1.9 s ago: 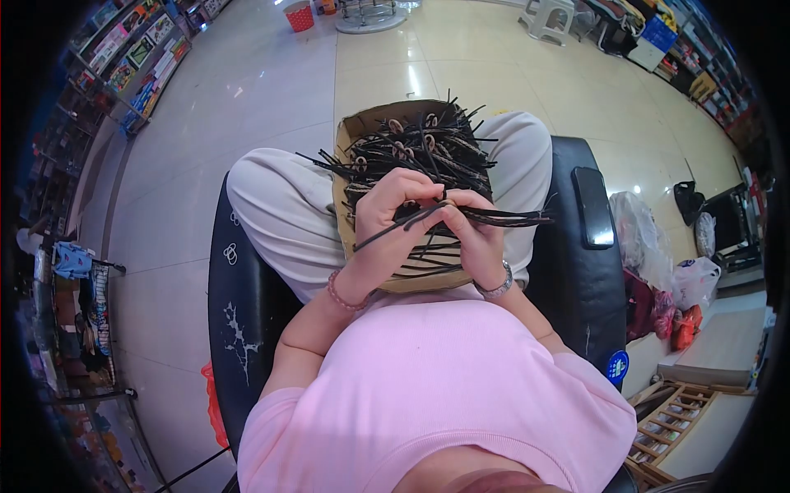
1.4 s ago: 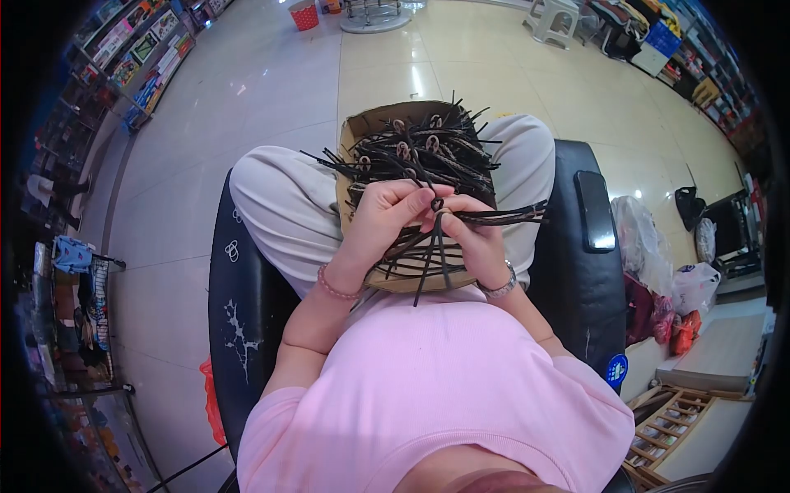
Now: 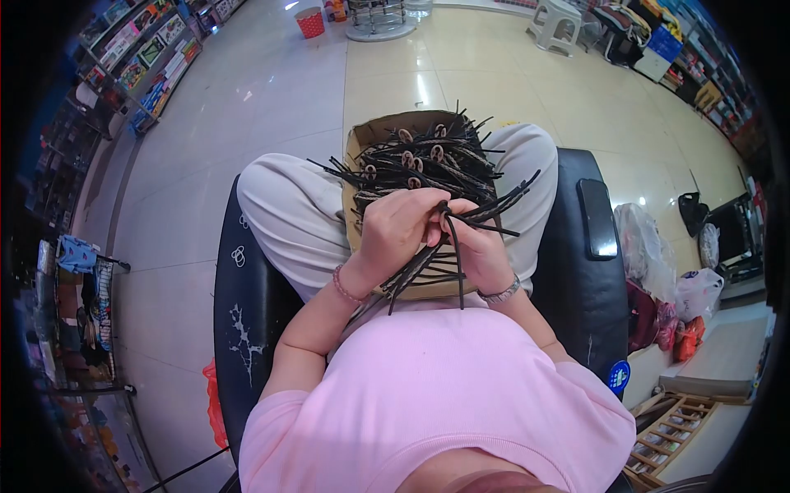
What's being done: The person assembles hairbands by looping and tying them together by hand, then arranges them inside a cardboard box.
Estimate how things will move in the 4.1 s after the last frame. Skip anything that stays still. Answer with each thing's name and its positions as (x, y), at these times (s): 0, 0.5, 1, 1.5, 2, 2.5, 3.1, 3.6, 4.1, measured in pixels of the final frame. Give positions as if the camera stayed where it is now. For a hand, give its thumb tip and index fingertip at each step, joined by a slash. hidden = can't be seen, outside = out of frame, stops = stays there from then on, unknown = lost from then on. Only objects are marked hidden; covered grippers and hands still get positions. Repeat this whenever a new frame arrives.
black and tan knotted hairband bundle: (444, 211) (446, 209) (446, 214) (441, 213) (434, 217) (462, 212) (468, 206) (466, 212) (448, 210)
left hand: (429, 210)/(447, 194) (438, 209)/(454, 193) (432, 210)/(441, 201) (429, 199)/(435, 189) (433, 207)/(434, 209) (443, 231)/(453, 237) (446, 214)/(450, 201) (464, 224)/(466, 212) (432, 204)/(437, 192)
right hand: (446, 222)/(438, 214) (450, 209)/(441, 207) (445, 221)/(441, 215) (444, 217)/(437, 204) (439, 216)/(435, 206) (470, 194)/(458, 194) (472, 187)/(458, 183) (467, 200)/(459, 197) (457, 207)/(447, 207)

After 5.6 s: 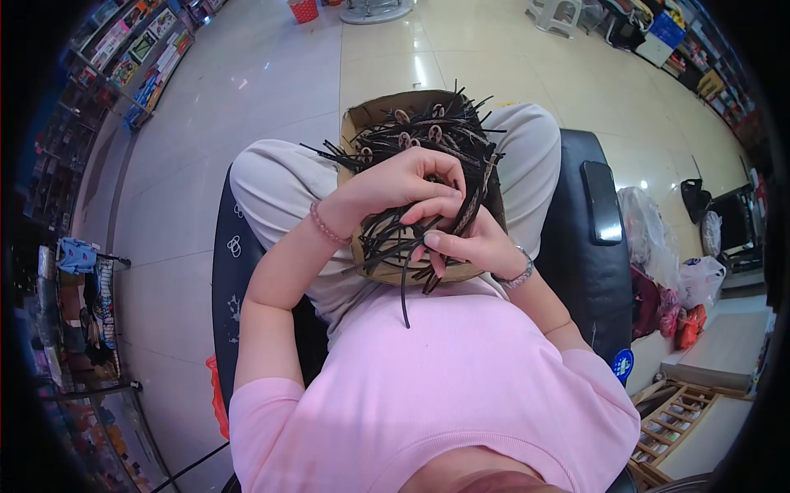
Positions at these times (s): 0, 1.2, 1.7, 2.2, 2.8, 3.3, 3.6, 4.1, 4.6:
black and tan knotted hairband bundle: (449, 224) (457, 222) (453, 226) (454, 223) (458, 205) (459, 202) (456, 202) (457, 198) (450, 205)
left hand: (449, 200)/(454, 199) (436, 228)/(447, 221) (413, 229)/(442, 227) (419, 219)/(445, 217) (426, 214)/(440, 198) (431, 225)/(437, 219) (407, 172)/(416, 145) (445, 200)/(446, 187) (433, 193)/(441, 190)
right hand: (430, 240)/(414, 221) (441, 237)/(416, 207) (441, 240)/(415, 195) (440, 231)/(421, 189) (453, 205)/(445, 166) (464, 190)/(451, 155) (449, 202)/(443, 162) (446, 202)/(441, 162) (450, 190)/(435, 161)

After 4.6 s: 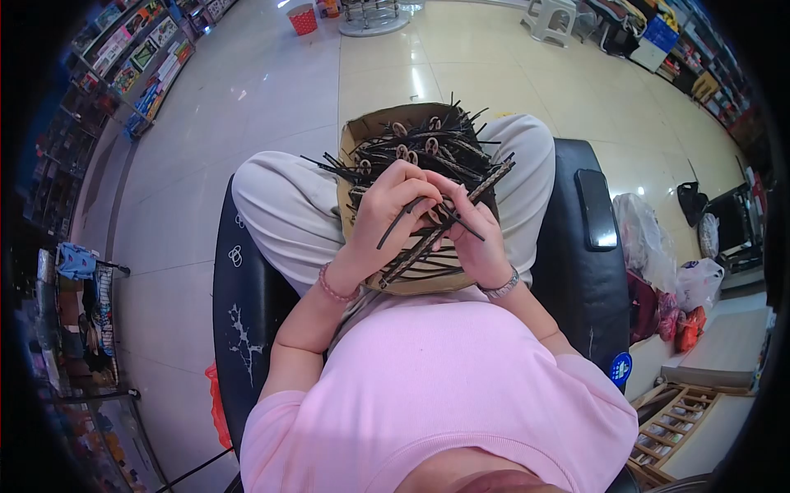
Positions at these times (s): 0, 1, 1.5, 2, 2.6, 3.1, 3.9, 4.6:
left hand: (429, 204)/(437, 200) (406, 205)/(415, 192) (426, 216)/(437, 200) (416, 182)/(423, 174) (421, 217)/(429, 211) (420, 204)/(428, 199) (423, 200)/(430, 196) (412, 202)/(425, 206)
right hand: (445, 200)/(430, 172) (436, 228)/(431, 174) (436, 221)/(430, 166) (435, 213)/(435, 161) (445, 216)/(456, 165) (447, 214)/(441, 170) (441, 217)/(421, 176) (438, 225)/(417, 186)

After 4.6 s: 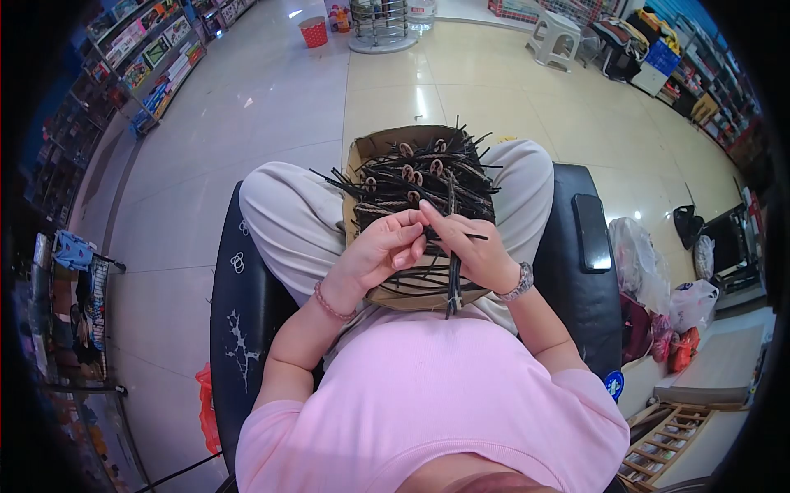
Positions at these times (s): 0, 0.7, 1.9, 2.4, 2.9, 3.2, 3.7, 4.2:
black and tan knotted hairband bundle: (439, 234) (444, 230) (439, 248) (438, 230) (446, 216) (449, 213) (441, 221) (428, 257)
left hand: (418, 220)/(430, 225) (426, 234)/(435, 228) (417, 249)/(425, 249) (419, 228)/(421, 224) (425, 217)/(420, 219) (423, 207)/(415, 215) (394, 181)/(405, 161) (418, 267)/(417, 260)
right hand: (441, 243)/(424, 206) (446, 232)/(432, 197) (445, 249)/(423, 209) (442, 233)/(432, 189) (444, 227)/(443, 179) (455, 230)/(458, 176) (458, 232)/(454, 173) (443, 261)/(437, 252)

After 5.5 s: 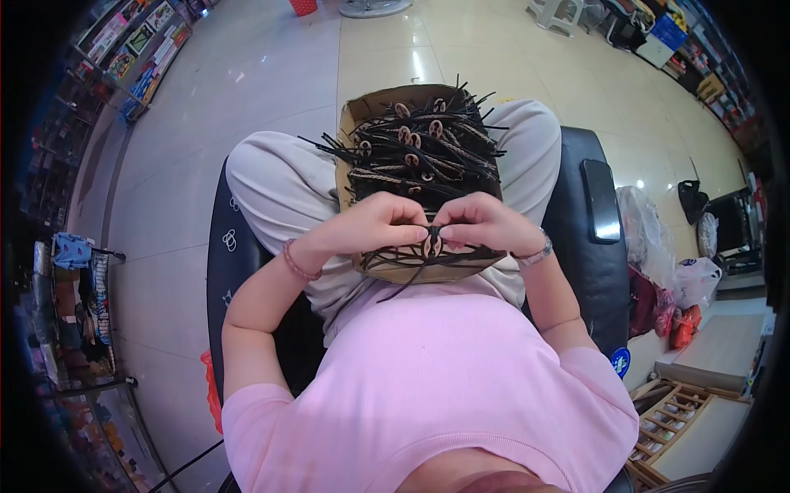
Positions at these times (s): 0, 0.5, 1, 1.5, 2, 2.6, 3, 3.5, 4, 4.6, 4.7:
black and tan knotted hairband bundle: (433, 235) (439, 198) (457, 162) (434, 158) (443, 165) (441, 177) (439, 170) (436, 171) (432, 168) (411, 202) (412, 203)
left hand: (419, 239)/(417, 244) (421, 194)/(428, 182) (416, 201)/(417, 191) (429, 176)/(425, 164) (435, 180)/(431, 167) (434, 186)/(432, 176) (433, 179)/(432, 170) (420, 167)/(418, 164) (418, 158)/(420, 160) (416, 149)/(412, 147) (409, 147)/(401, 147)
right hand: (446, 237)/(441, 240) (455, 199)/(445, 200) (455, 178)/(452, 159) (454, 194)/(451, 185) (453, 174)/(449, 168) (447, 181)/(446, 175) (444, 180)/(443, 181) (443, 170)/(433, 172) (444, 180)/(434, 166) (419, 215)/(417, 197) (419, 215)/(416, 204)

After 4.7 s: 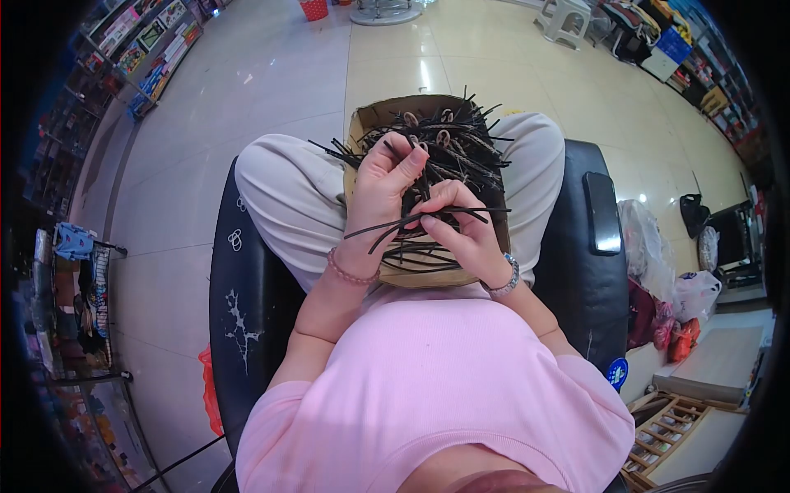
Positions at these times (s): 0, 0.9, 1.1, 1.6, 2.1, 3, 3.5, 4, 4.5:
black and tan knotted hairband bundle: (420, 210) (418, 211) (419, 215) (452, 170) (446, 173) hidden hidden hidden hidden
black elastic cord: hidden hidden hidden hidden hidden hidden (430, 225) (435, 190) (446, 170)
left hand: (419, 156)/(411, 155) (403, 137)/(423, 144) (411, 136)/(431, 141) (425, 165)/(427, 154) (435, 189)/(435, 177) (166, 244)/(158, 244) (414, 245)/(414, 240) (415, 195)/(414, 196) (439, 160)/(438, 158)
right hand: (427, 222)/(423, 210) (423, 226)/(422, 206) (425, 228)/(419, 210) (465, 181)/(451, 152) (457, 186)/(451, 168) (520, 187)/(518, 172) (522, 195)/(521, 183) (456, 198)/(450, 184) (455, 170)/(457, 164)

